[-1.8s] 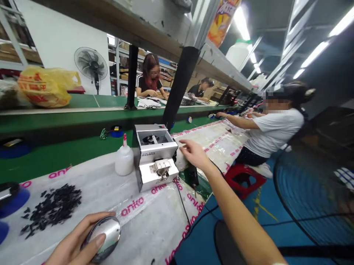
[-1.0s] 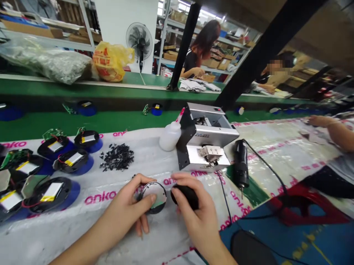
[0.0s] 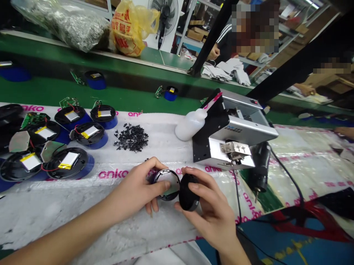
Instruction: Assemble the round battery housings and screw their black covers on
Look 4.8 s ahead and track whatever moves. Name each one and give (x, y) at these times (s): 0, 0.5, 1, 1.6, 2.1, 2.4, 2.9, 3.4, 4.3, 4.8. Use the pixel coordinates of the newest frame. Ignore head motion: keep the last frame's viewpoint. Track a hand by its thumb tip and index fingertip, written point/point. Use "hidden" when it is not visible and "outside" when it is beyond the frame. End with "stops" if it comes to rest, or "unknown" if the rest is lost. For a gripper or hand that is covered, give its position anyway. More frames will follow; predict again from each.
round blue battery housing with circuit board: (165, 185) (166, 185) (157, 185) (156, 184) (167, 186) (167, 184) (166, 185) (167, 184) (168, 180) (166, 186)
round black cover: (189, 191) (181, 189) (167, 186) (167, 186) (169, 186) (169, 185) (168, 186) (172, 186) (172, 181) (171, 186)
black corded electric screwdriver: (261, 169) (261, 169) (261, 169) (261, 169) (268, 159) outside hidden hidden hidden hidden
left hand: (174, 181)/(167, 174) (172, 180)/(167, 176) (158, 183)/(166, 174) (163, 196)/(170, 176) (178, 183)/(170, 173) (179, 182)/(169, 171) (180, 182)/(170, 172) (178, 183)/(176, 178) (177, 187)/(175, 168) (172, 205)/(182, 174)
right hand: (181, 202)/(188, 187) (176, 199)/(175, 173) (168, 206)/(156, 170) (169, 198)/(157, 171) (277, 157)/(278, 159) outside/(315, 158) unknown

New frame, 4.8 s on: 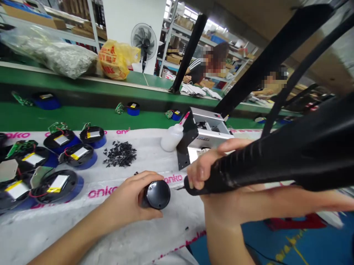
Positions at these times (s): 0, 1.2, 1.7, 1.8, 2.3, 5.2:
round blue battery housing with circuit board: (154, 195) (153, 196) (148, 181) (148, 182) (149, 185) hidden
round black cover: (158, 194) (159, 195) (150, 181) (150, 182) (151, 183) hidden
black corded electric screwdriver: (271, 160) (192, 163) (319, 119) (308, 122) (232, 132) hidden
left hand: (160, 213)/(167, 183) (164, 213)/(170, 182) (152, 189)/(154, 164) (150, 189)/(154, 165) (158, 195)/(159, 171) (155, 184)/(160, 172)

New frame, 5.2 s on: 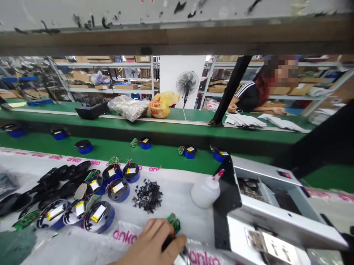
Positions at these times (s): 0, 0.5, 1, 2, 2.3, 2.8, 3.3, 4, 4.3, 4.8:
round blue battery housing with circuit board: (176, 249) (180, 241) (180, 241) (176, 233) (172, 232) (171, 231) (173, 228) (178, 231) (179, 238) (177, 240)

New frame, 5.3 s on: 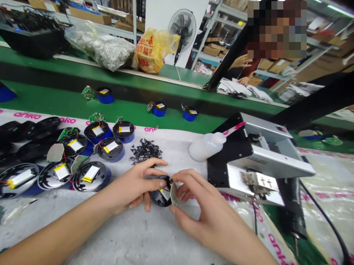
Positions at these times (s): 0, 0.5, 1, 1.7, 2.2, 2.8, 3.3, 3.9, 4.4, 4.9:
round blue battery housing with circuit board: (162, 191) (162, 191) (165, 185) (166, 186) (168, 186) (169, 188) (170, 189) (174, 192) (176, 196) (179, 199)
left hand: (169, 180)/(169, 166) (170, 184)/(169, 176) (173, 205)/(173, 177) (174, 209)/(174, 177) (172, 199)/(175, 176) (173, 184)/(176, 172) (176, 190)/(177, 177) (184, 189)/(173, 176) unknown
right hand: (179, 205)/(170, 184) (175, 210)/(166, 188) (174, 193)/(164, 184) (180, 194)/(166, 189) (178, 195)/(165, 189) (178, 193)/(168, 179) (179, 195)/(168, 181) (185, 205)/(179, 188) (270, 156)/(272, 151) (266, 225)/(288, 229)

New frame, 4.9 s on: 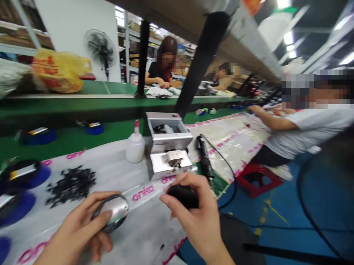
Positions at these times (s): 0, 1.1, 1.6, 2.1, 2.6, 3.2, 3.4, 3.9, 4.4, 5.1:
black corded electric screwdriver: (204, 158) (204, 158) (204, 158) (204, 158) (204, 158) (204, 158) (204, 158) (203, 157) (264, 141) (178, 173)
round blue battery housing with circuit board: (111, 213) (111, 218) (98, 222) (97, 222) (102, 223) (102, 221) (101, 222) (116, 217) stops
round black cover: (183, 196) (125, 210) (111, 215) (105, 219) (106, 222) (109, 219) (110, 218) (120, 215) stops
left hand: (121, 205)/(117, 196) (116, 210)/(111, 204) (97, 220)/(108, 202) (97, 231)/(110, 204) (103, 241)/(110, 208) (103, 238)/(110, 207) (106, 242)/(115, 207) (127, 211)/(126, 201) (130, 210)/(127, 199) (127, 214)/(129, 199)
right hand: (167, 188)/(176, 183) (124, 228)/(112, 201) (121, 234)/(90, 205) (112, 238)/(88, 209) (112, 239)/(96, 211) (110, 232)/(101, 207) (110, 232)/(102, 207) (203, 149)/(208, 148) (270, 150)/(222, 134) unknown

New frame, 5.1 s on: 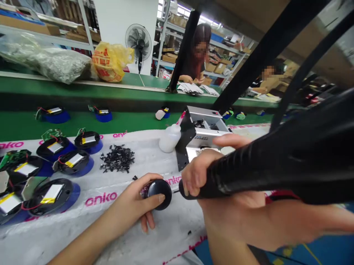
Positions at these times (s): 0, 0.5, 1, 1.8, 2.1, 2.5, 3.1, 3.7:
black corded electric screwdriver: (271, 163) (222, 181) (247, 139) (249, 141) (230, 146) (230, 153) (309, 118) (235, 137)
round blue battery housing with circuit board: (156, 194) (156, 195) (157, 196) (160, 196) (159, 195) (159, 195) (163, 194) (160, 193)
left hand: (168, 194)/(165, 182) (167, 196)/(168, 186) (167, 197)/(165, 178) (167, 212)/(168, 183) (169, 214)/(168, 183) (169, 210)/(168, 183) (163, 207)/(163, 170) (165, 209)/(166, 179)

